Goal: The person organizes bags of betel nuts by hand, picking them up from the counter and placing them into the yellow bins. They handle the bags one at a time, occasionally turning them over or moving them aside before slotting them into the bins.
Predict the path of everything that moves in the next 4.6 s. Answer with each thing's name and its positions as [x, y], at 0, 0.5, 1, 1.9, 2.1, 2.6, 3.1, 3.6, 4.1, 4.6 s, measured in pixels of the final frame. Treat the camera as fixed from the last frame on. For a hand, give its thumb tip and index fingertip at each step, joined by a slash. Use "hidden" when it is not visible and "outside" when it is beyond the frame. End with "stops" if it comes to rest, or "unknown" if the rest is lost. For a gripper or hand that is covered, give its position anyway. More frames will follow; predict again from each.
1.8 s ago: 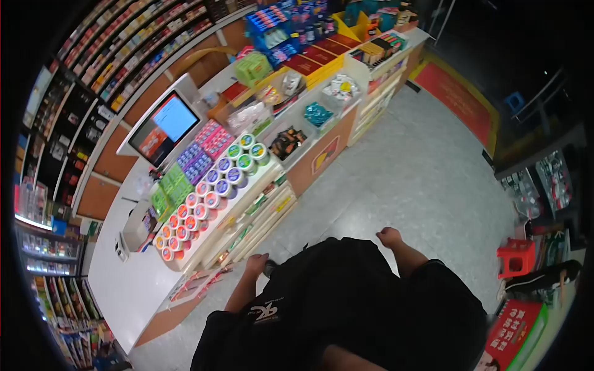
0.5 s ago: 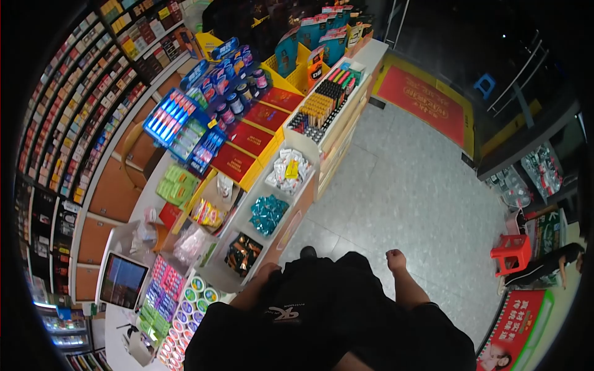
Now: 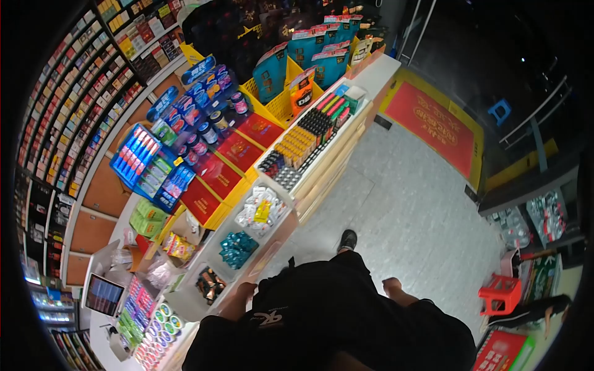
left hand: [256, 283]/[256, 289] [311, 235]/[311, 240] [308, 218]/[304, 218] [365, 163]/[362, 168] [381, 136]/[377, 142] [389, 84]/[388, 87] [387, 78]/[385, 81] [383, 69]/[382, 71] [394, 58]/[392, 60] [390, 66]/[389, 68]
right hand: [384, 282]/[383, 283] [402, 192]/[402, 194] [419, 213]/[416, 213] [435, 152]/[436, 155] [432, 133]/[433, 136] [400, 85]/[399, 86] [389, 44]/[386, 40] [381, 36]/[377, 37] [387, 38]/[381, 35] [381, 43]/[375, 40]

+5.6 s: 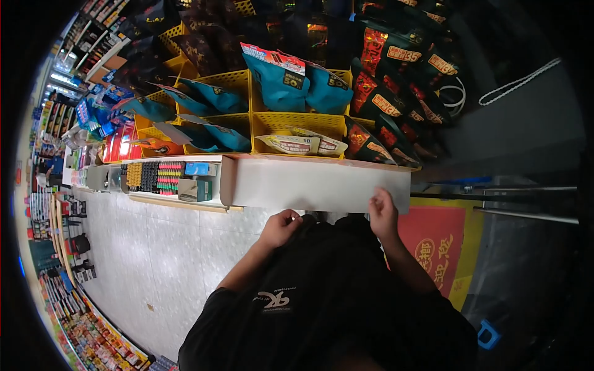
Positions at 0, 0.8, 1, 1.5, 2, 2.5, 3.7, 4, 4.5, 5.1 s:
dark green betel nut bag: [368, 146] [368, 146] [368, 146] [375, 169] [293, 187] [254, 169] [273, 166] stops
dark green betel nut bag: [394, 141] [394, 141] [394, 141] [394, 141] [394, 141] [394, 148] [285, 172] [292, 171] [276, 170] [273, 168]
dark green betel nut bag: [418, 142] [418, 142] [418, 142] [418, 142] [418, 142] [418, 142] [418, 142] [406, 138] [414, 143] [346, 177]
left hand: [299, 220]/[297, 220] [301, 228]/[294, 233] [300, 229]/[292, 234] [303, 228]/[292, 195] [286, 196]/[273, 180] [237, 173]/[210, 154] [259, 174]/[263, 170] [256, 173]/[258, 168] [238, 165]/[247, 162] [250, 180]/[251, 154]
right hand: [371, 200]/[377, 188] [387, 183]/[400, 168] [386, 163]/[390, 152] [421, 183]/[416, 185] [381, 180]/[386, 162] [428, 160]/[428, 153] [313, 180]/[310, 173] [410, 142]/[415, 132] [440, 149]/[442, 145] [377, 172]/[378, 165]

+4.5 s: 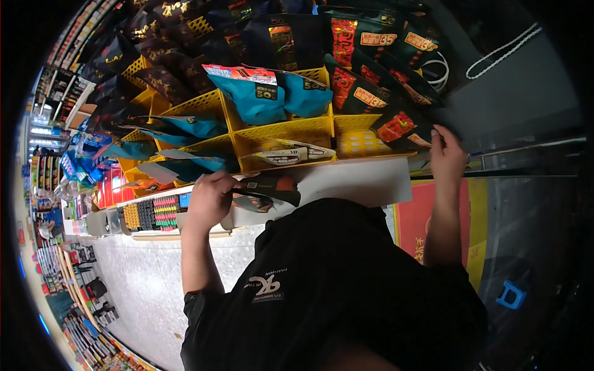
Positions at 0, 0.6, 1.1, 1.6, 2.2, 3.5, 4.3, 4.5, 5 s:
dark green betel nut bag: [405, 129] [343, 180] [311, 179] [317, 179] stops
dark green betel nut bag marked 35: [357, 93] [357, 93] [357, 93] [357, 93] [372, 82] [378, 173] stops
left hand: [229, 192]/[238, 188] [245, 205]/[240, 179] [254, 192]/[253, 182] [259, 198]/[260, 179] [276, 199]/[276, 179] [288, 221]/[287, 214] [336, 232]/[340, 218] [361, 229]/[370, 195] [392, 203]/[392, 166]
right hand: [434, 132]/[435, 127] [373, 173]/[373, 166] [334, 177]/[330, 170] [381, 132]/[383, 109] [412, 87]/[413, 79] [406, 176]/[409, 162] [408, 185]/[417, 162] [410, 186]/[419, 162] [427, 157]/[438, 130]

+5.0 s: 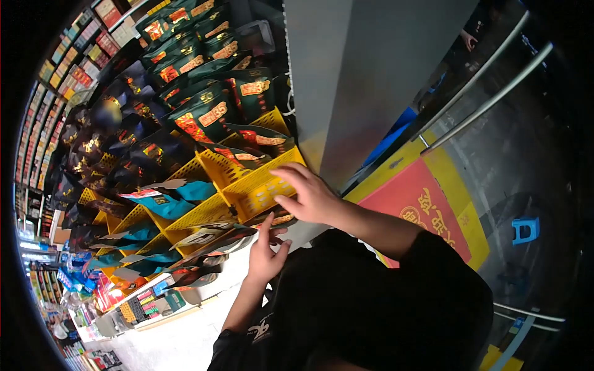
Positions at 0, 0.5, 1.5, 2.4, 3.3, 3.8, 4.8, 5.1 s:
dark green betel nut bag marked 35: [236, 154] [235, 157] [332, 228] [279, 238] [245, 245] [251, 247] [240, 252] [234, 250]
dark green betel nut bag marked 35: [264, 138] [264, 138] [264, 138] [264, 138] [256, 138] [288, 184] [291, 242] [270, 245]
left hand: [288, 243]/[269, 214] [284, 240]/[266, 212] [268, 215]/[267, 201] [275, 254]/[270, 237] [248, 264]/[248, 256] [250, 264]/[248, 256] [240, 266]/[241, 260] [237, 266]/[238, 260]
right hand: [280, 197]/[275, 169] [262, 168]/[256, 148] [364, 232]/[361, 207] [306, 239]/[296, 228] [269, 150]/[269, 136] [338, 171]/[337, 159] [310, 232]/[309, 229] [291, 244]/[285, 237]

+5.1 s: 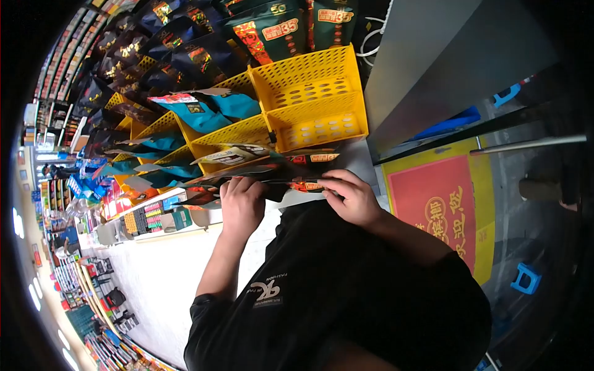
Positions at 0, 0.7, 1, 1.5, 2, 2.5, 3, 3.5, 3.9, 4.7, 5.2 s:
large dark green betel nut bag: [270, 33] [270, 33] [270, 33] [270, 33] [270, 33] [276, 30] [308, 25] [427, 154] [417, 163] [366, 165] [360, 161]
left hand: [260, 197]/[264, 192] [281, 204]/[261, 191] [284, 204]/[262, 194] [287, 180]/[262, 161] [271, 32]/[257, 1] [271, 26]/[256, 10] [277, 13]/outside [373, 129]/[389, 107] [381, 162]/[387, 138] [391, 228]/[401, 219] [294, 239]/[298, 226]
right hand: [329, 191]/[325, 181] [339, 194]/[337, 184] [348, 193]/[346, 179] [352, 188]/[352, 174] [368, 180]/[375, 169] [384, 175]/[392, 165] [379, 173]/[392, 149] [383, 182]/[409, 147] [389, 188]/[419, 153] [370, 186]/[369, 173] [357, 190]/[369, 174]

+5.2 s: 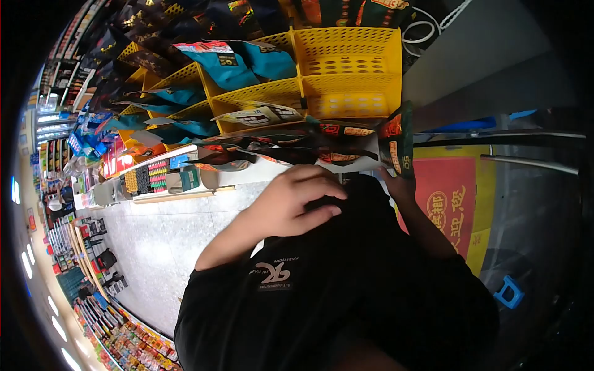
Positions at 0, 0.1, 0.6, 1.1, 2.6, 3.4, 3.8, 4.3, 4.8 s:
pair of dark green betel nut bags: [357, 12] [357, 12] [357, 12] [357, 12] outside [160, 216] [159, 200] [161, 207] [161, 208]
left hand: [333, 211]/[341, 197] [311, 204]/[314, 192] [285, 194]/[283, 195] [294, 154]/[314, 111] unknown
right hand: [379, 171]/[392, 157] [382, 170]/[393, 165] [361, 187]/[368, 184] [357, 206]/[364, 206] [394, 209]/[405, 206] [285, 108]/[277, 90] [282, 31]/outside outside outside

